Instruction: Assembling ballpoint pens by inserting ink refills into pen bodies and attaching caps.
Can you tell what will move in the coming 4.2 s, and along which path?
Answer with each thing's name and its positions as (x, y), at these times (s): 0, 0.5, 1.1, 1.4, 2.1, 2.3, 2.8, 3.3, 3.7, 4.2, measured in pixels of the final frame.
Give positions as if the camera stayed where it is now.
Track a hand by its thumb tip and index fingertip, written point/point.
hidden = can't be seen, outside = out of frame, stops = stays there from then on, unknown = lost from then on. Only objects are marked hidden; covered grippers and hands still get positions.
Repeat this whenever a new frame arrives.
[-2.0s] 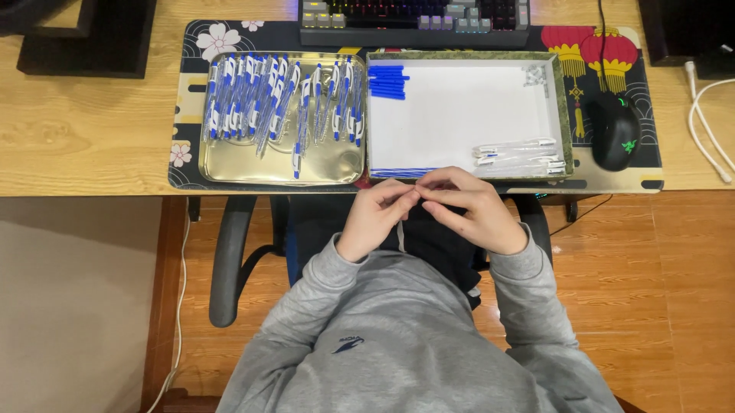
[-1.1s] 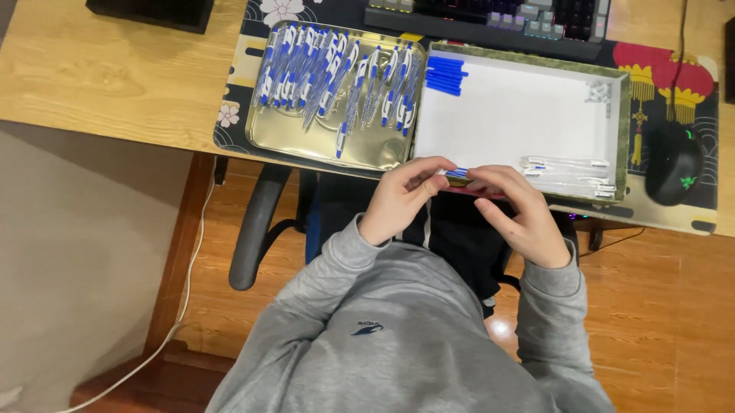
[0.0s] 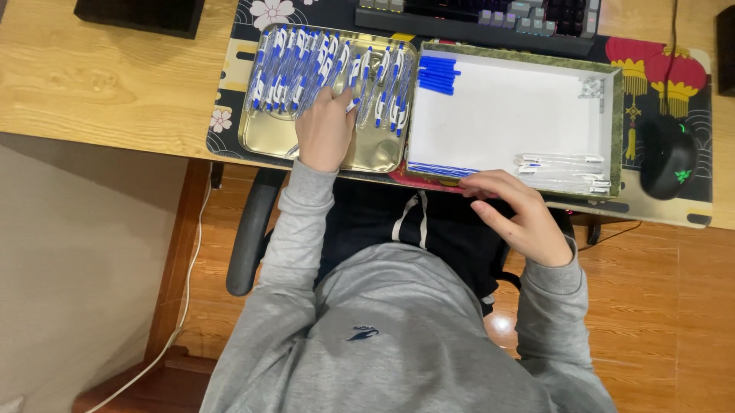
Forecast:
assembled blue and white pen: (350, 104) (371, 99) (369, 53) (355, 33) (345, 48) hidden hidden hidden hidden hidden
clear pen barrel with white clip: hidden hidden hidden hidden hidden (537, 147) (552, 154) (460, 185) (432, 176) (436, 176)
assembled blue and white pen: (355, 83) (367, 65) (374, 72) (374, 72) (374, 72) hidden hidden hidden hidden hidden
left hand: (353, 112)/(352, 94) (382, 103)/(378, 84) (369, 58)/(368, 42) (352, 44)/(351, 15) (346, 49)/(341, 47) (373, 67)/(371, 56) (397, 137)/(405, 127) (457, 198)/(465, 175) (437, 185)/(436, 174) (438, 186)/(436, 174)
right hand: (474, 203)/(461, 181) (474, 203)/(461, 185) (477, 204)/(462, 187) (478, 205)/(462, 188) (519, 184)/(508, 167) (547, 153)/(549, 130) (554, 161)/(552, 151) (470, 195)/(468, 187) (540, 123)/(554, 100) (547, 124)/(564, 109)

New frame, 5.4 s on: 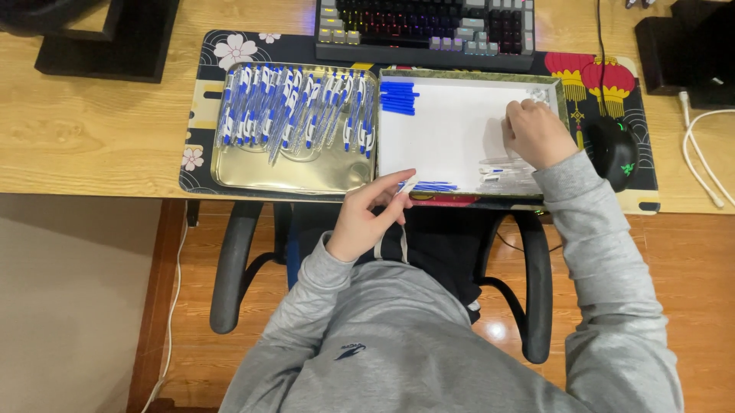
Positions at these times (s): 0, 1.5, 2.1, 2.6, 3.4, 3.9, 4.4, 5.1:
clear pen barrel with white clip: (407, 187) (409, 193) (400, 188) (402, 184) (386, 191) (390, 193) (391, 197) (395, 200)
thin blue ink refill: hidden hidden (419, 182) (439, 139) (430, 160) (396, 190) hidden hidden
left hand: (404, 197)/(412, 174) (414, 200)/(417, 182) (404, 191)/(410, 177) (401, 189)/(412, 171) (402, 186)/(403, 180) (409, 191)/(404, 180) (409, 196)/(408, 186) (414, 200)/(414, 189)
right hand: (519, 129)/(516, 128) (424, 191)/(422, 177) (417, 187)/(418, 183) (441, 138)/(435, 91) (457, 136)/(459, 125) (429, 122)/(422, 114) (401, 120)/(400, 119) (408, 120)/(401, 114)

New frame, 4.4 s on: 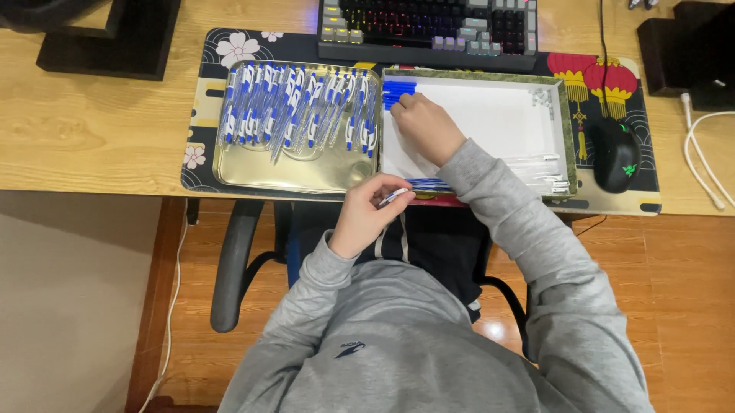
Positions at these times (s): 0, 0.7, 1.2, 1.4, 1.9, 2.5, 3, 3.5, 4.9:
blue pen plunger cap: (390, 108) (392, 107) (401, 128) (404, 129) (399, 148) (403, 186) (413, 184) (405, 181) (401, 184)
left hand: (411, 195)/(410, 185) (416, 199)/(416, 188) (414, 197)/(414, 188) (414, 197)/(413, 187) (404, 187)/(403, 176) (397, 182)/(396, 172) (401, 187)/(399, 176) (395, 182)/(396, 173) (395, 185)/(398, 174)
right hand: (403, 119)/(402, 118) (410, 119)/(403, 113) (417, 126)/(410, 123) (422, 130)/(413, 124) (410, 150)/(397, 142) (409, 180)/(399, 175) (409, 185)/(395, 178) (408, 173)/(401, 161) (404, 184)/(401, 183)

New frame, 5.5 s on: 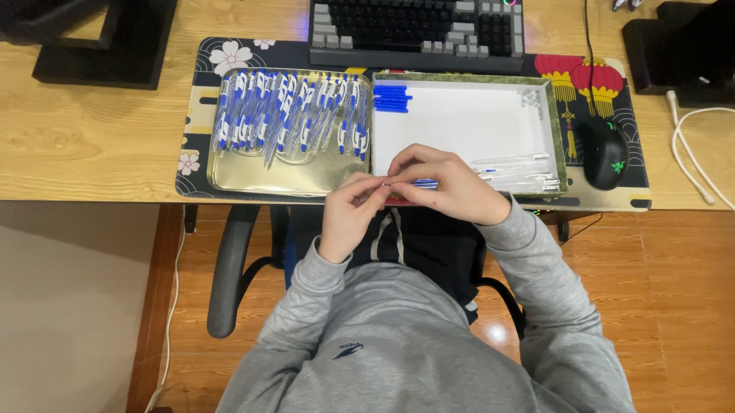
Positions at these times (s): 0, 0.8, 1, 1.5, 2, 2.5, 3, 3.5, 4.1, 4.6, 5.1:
clear pen barrel with white clip: (382, 185) (367, 210) (364, 228) (364, 209) (365, 227) (363, 232) (364, 232) (366, 232) (361, 233) (321, 172) (279, 114)
blue pen plunger cap: (386, 182) (372, 179) (369, 178) (361, 175) hidden hidden hidden hidden hidden (311, 143) (280, 97)
left hand: (386, 186)/(389, 177) (367, 182)/(381, 200) (367, 184)/(373, 209) (366, 175)/(374, 200) (364, 177)/(371, 205) (359, 177)/(362, 205) (358, 177)/(364, 202) (365, 178)/(370, 207) (359, 176)/(364, 204) (323, 167)/(327, 141) (273, 126)/(273, 101)
right hand: (394, 187)/(391, 190) (404, 241)/(396, 248) (402, 244)/(392, 253) (398, 251)/(384, 256) (394, 254)/(378, 259) (391, 261)/(377, 264) (390, 265)/(378, 268) (387, 269)/(375, 272) (384, 270)/(374, 271) stops

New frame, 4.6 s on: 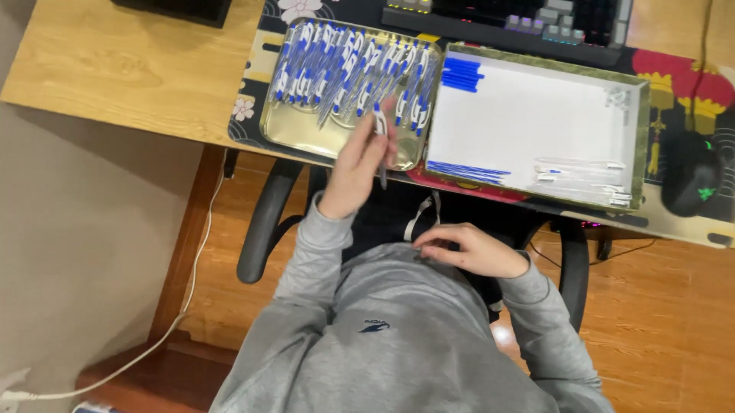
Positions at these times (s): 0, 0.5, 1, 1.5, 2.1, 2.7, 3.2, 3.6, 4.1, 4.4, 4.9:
clear pen barrel with white clip: (381, 140) (345, 72) hidden hidden hidden hidden hidden hidden hidden hidden hidden
blue pen plunger cap: (377, 108) (350, 54) hidden hidden hidden hidden hidden hidden hidden hidden hidden
clear pen barrel with white clip: (579, 163) (579, 163) (579, 163) (579, 163) (579, 163) (568, 163) (559, 163) (527, 137) (474, 155) (481, 164) (481, 172)
left hand: (385, 135)/(394, 108) (336, 84)/(342, 56) (351, 54)/(353, 37) (345, 90)/(348, 79) (362, 83)/(359, 71) (411, 129)/(420, 121) (413, 132)/(420, 124) (444, 155)/(453, 145) (462, 179)/(467, 165) (467, 184)/(474, 171) (470, 190)/(478, 175)
right hand: (424, 252)/(412, 247) (421, 251)/(409, 247) (424, 251)/(412, 246) (424, 247)/(411, 242) (426, 246)/(413, 243) (543, 157)/(547, 148) (557, 160)/(559, 156) (526, 145)/(528, 125) (530, 125)/(517, 108) (558, 129)/(593, 104) (561, 125)/(604, 102)

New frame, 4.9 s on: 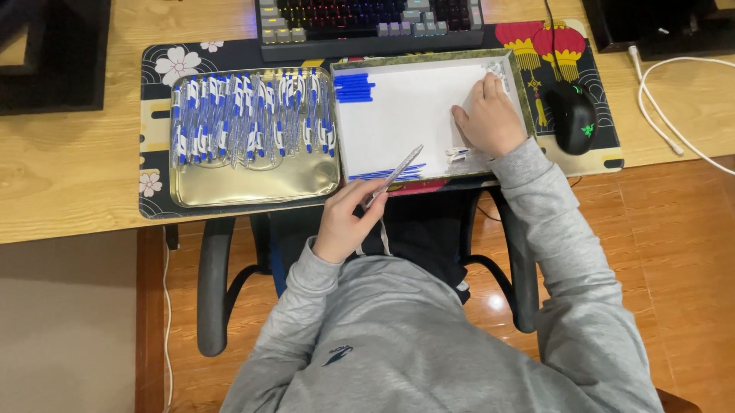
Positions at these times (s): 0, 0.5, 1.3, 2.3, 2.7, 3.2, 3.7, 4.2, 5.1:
clear pen barrel with white clip: (393, 176) (391, 174) (404, 179) (386, 203) (388, 205) (385, 206) (387, 199) (382, 195) (358, 192)
thin blue ink refill: hidden hidden hidden hidden hidden hidden (379, 175) (393, 132) (415, 176)
small metal spring: hidden hidden (472, 108) (404, 195) (407, 195) (404, 197) hidden hidden hidden
left hand: (384, 197)/(386, 181) (383, 196)/(386, 181) (390, 200)/(384, 185) (398, 207)/(400, 187) (394, 206)/(404, 194) (396, 205)/(403, 192) (395, 204)/(395, 190) (391, 200)/(393, 183) (370, 187)/(377, 181)
right hand: (453, 109)/(481, 78) (474, 90)/(485, 104) (476, 121)/(474, 108) (406, 199)/(406, 194) (410, 195)/(410, 189) (404, 200)/(407, 193) (397, 180)/(397, 169) (402, 140)/(397, 135) (425, 177)/(421, 175)

